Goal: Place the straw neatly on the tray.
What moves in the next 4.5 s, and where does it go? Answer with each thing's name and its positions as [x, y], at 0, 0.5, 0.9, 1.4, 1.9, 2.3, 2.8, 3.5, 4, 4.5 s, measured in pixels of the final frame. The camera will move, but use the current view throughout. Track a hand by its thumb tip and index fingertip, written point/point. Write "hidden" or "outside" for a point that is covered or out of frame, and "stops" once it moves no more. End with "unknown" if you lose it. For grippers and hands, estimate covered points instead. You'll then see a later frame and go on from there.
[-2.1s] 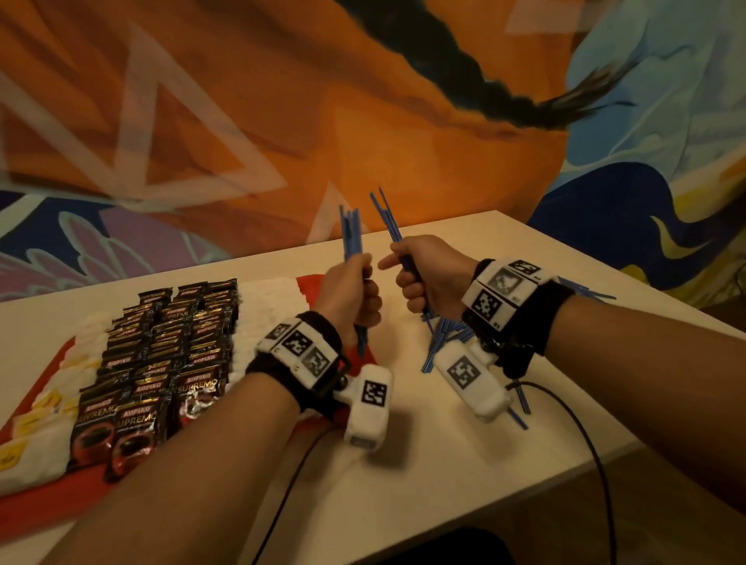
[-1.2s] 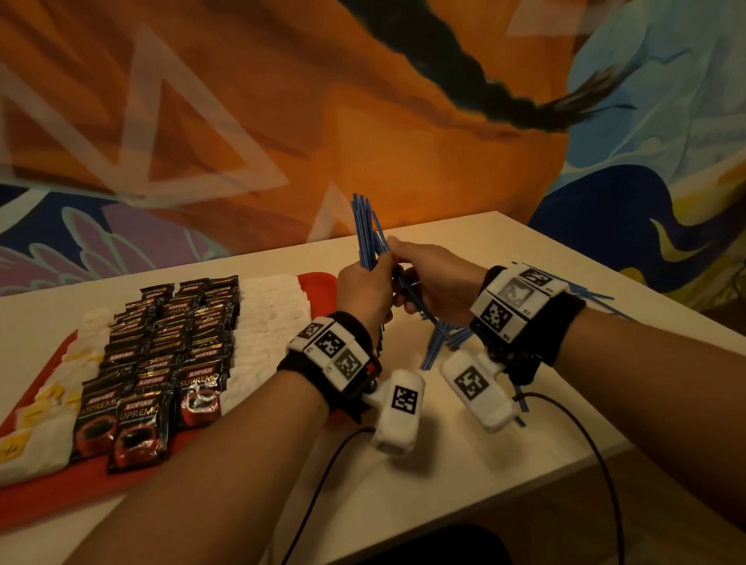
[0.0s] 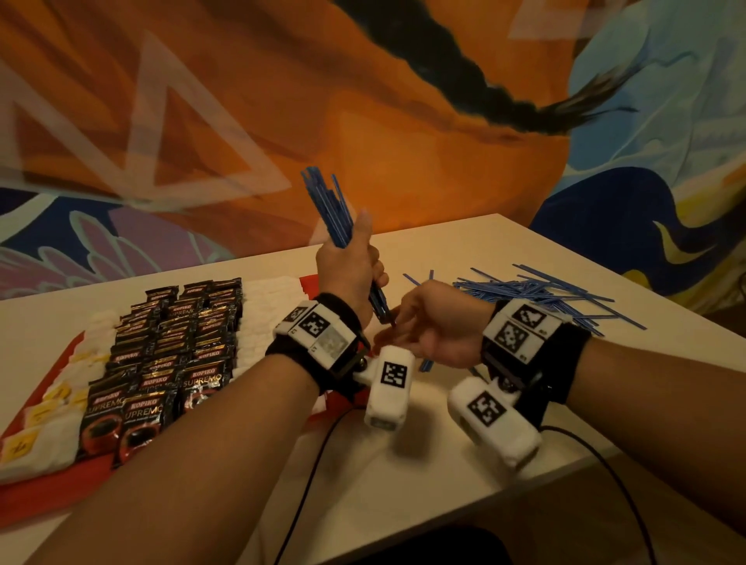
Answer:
bundle of blue straws: [346, 242] [363, 243] [357, 269] [318, 274] [234, 205] [190, 176] [174, 168] [191, 179] [190, 171] [191, 188]
left hand: [369, 214]/[365, 238] [394, 243]/[376, 270] [373, 277]/[362, 285] [334, 280]/[334, 252] [287, 209]/[286, 205] [247, 194]/[252, 195] [245, 178]/[246, 184] [208, 176]/[201, 185] [227, 189]/[254, 200] [190, 171]/[218, 199]
right hand: [398, 326]/[385, 320] [399, 267]/[379, 273] [344, 235]/[378, 268] [355, 269]/[360, 272] [312, 227]/[326, 230] [266, 222]/[276, 213] [273, 139]/[249, 159] [270, 165]/[247, 149] [293, 171]/[264, 148] [263, 232]/[260, 227]

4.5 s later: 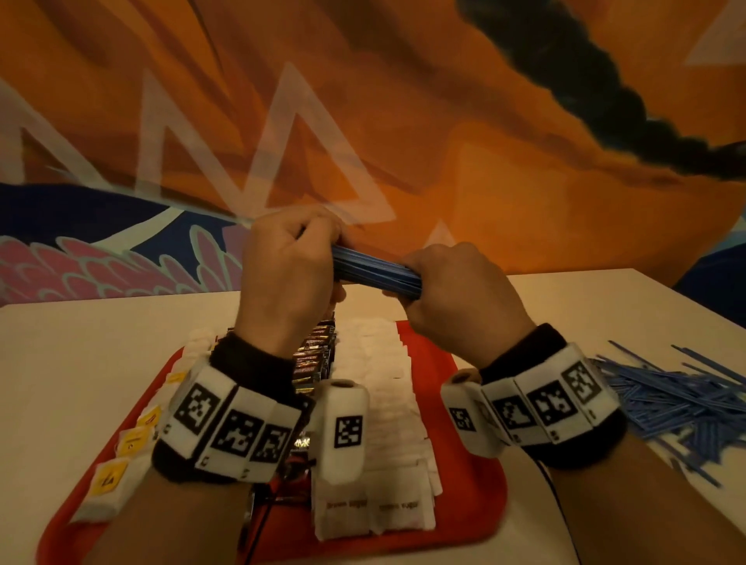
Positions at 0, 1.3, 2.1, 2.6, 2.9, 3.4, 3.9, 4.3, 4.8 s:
bundle of blue straws: [375, 270] [422, 309] [443, 365] [439, 373] [444, 369] stops
loose pile of blue straws: [674, 402] [674, 402] [674, 402] [674, 402] [674, 402] [602, 399] [593, 406] [596, 401] [703, 405]
left hand: [327, 213]/[350, 246] [420, 308]/[414, 308] [443, 337]/[428, 342] [421, 343]/[423, 353] [516, 378]/[502, 366] [610, 465]/[575, 429] [625, 464]/[569, 402] [583, 425]/[574, 405] [573, 380]/[553, 354]
right hand: [388, 284]/[383, 276] [472, 296]/[473, 265] [489, 280]/[488, 259] [485, 275]/[484, 259] [561, 288]/[562, 272] [673, 445]/[642, 397] [659, 440]/[615, 401] [651, 411]/[625, 385] [702, 383]/[677, 365]

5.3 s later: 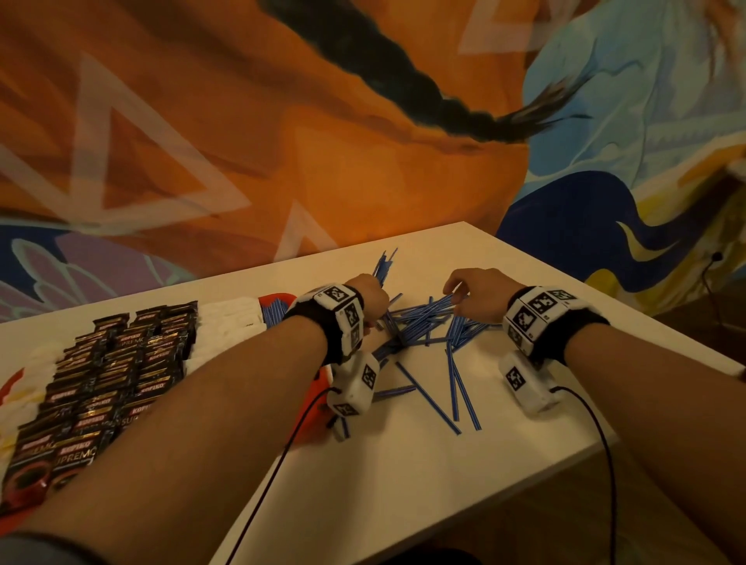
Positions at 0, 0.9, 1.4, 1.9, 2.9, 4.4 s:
bundle of blue straws: [373, 291] [336, 255] [306, 246] [230, 257] [144, 238] [205, 270]
left hand: [379, 307]/[377, 316] [332, 229]/[339, 229] [298, 223]/[304, 222] [237, 236]/[227, 231] [122, 188]/[158, 211] [201, 293]/[198, 239]
right hand: [459, 307]/[446, 296] [347, 340]/[346, 342] [337, 302]/[337, 308] [270, 309]/[275, 291] [188, 221]/[174, 271] [229, 297]/[207, 298]

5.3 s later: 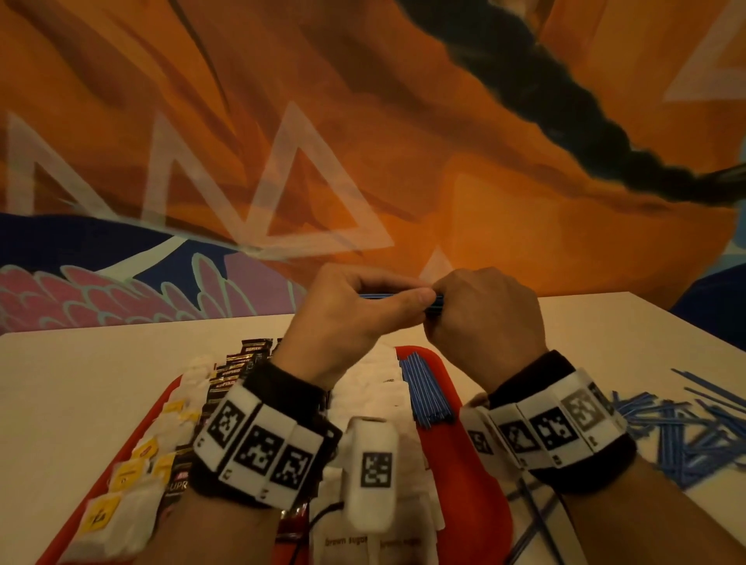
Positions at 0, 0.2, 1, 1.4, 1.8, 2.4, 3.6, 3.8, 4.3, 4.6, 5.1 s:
bundle of blue straws: [429, 301] [423, 296] [413, 286] [410, 285] [403, 276] [420, 279] [397, 292] [399, 294] [434, 285] [447, 310] [452, 423]
left hand: [429, 295]/[433, 285] [412, 289]/[417, 281] [403, 276]/[411, 272] [371, 237]/[361, 270] [362, 223]/[361, 248] [370, 236]/[398, 223] [351, 229]/[359, 281] [356, 238]/[357, 287] [369, 235]/[414, 272] [444, 279]/[460, 296] [459, 403]/[450, 403]
right hand: [422, 298]/[433, 307] [412, 290]/[428, 305] [401, 305]/[387, 264] [413, 309]/[406, 298] [455, 207]/[413, 200] [455, 239]/[428, 203] [424, 302]/[397, 279] [425, 301]/[399, 263] [466, 305]/[444, 299] [473, 332]/[464, 313] [508, 524]/[489, 458]

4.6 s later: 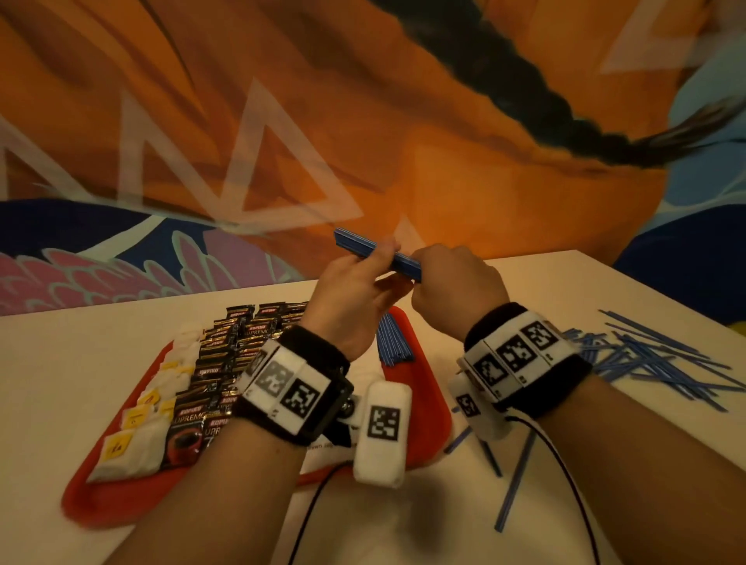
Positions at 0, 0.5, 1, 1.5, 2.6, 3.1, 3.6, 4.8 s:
bundle of blue straws: [390, 259] [405, 355] [420, 404] [421, 409] [425, 437] stops
loose pile of blue straws: [635, 359] [635, 359] [635, 359] [635, 359] [635, 359] [635, 359] [535, 353] [735, 382]
left hand: [387, 234]/[403, 248] [411, 340]/[406, 341] [424, 379]/[405, 371] [408, 357]/[401, 365] [455, 398]/[433, 376] [519, 467]/[499, 415] [541, 394]/[497, 338] [532, 372]/[515, 347]
right hand: [417, 278]/[412, 265] [446, 424]/[438, 382] [456, 413]/[464, 400] [427, 401]/[426, 383] [489, 400]/[476, 371] [591, 456]/[598, 435] [577, 385]/[566, 335] [567, 355]/[565, 345]

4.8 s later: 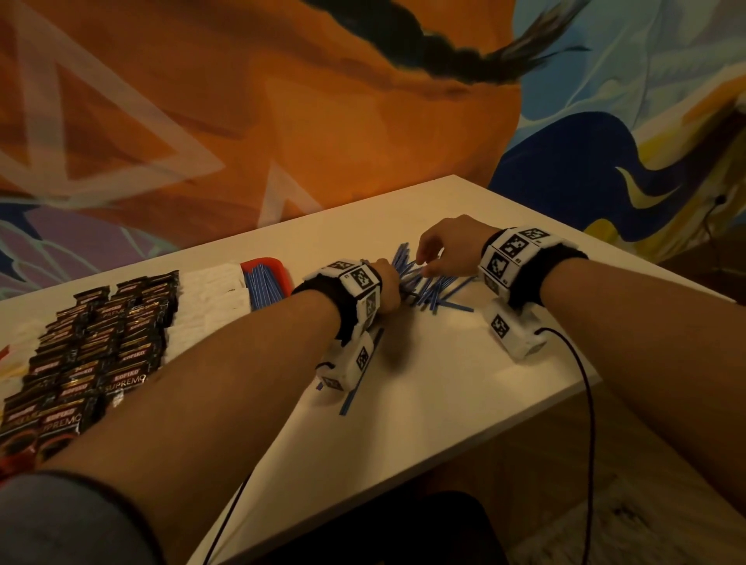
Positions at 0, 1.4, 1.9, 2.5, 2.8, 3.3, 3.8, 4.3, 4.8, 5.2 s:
bundle of blue straws: [396, 277] [378, 250] [366, 233] [368, 237] [374, 227] [400, 205] [335, 234] [331, 241] [338, 250] [327, 246]
left hand: [395, 293]/[382, 274] [388, 270]/[387, 245] [371, 254]/[356, 233] [367, 254]/[358, 261] [364, 251]/[364, 271] [330, 221]/[336, 243] [336, 205]/[338, 219] [326, 214]/[338, 232] [334, 217]/[336, 243] [318, 219]/[328, 243]
right hand: [419, 271]/[419, 262] [370, 224]/[369, 233] [368, 199]/[357, 215] [370, 196]/[361, 205] [394, 170]/[376, 187] [409, 152]/[387, 183] [334, 156]/[302, 226] [325, 176]/[309, 222] [329, 188]/[294, 242] [324, 194]/[298, 233]

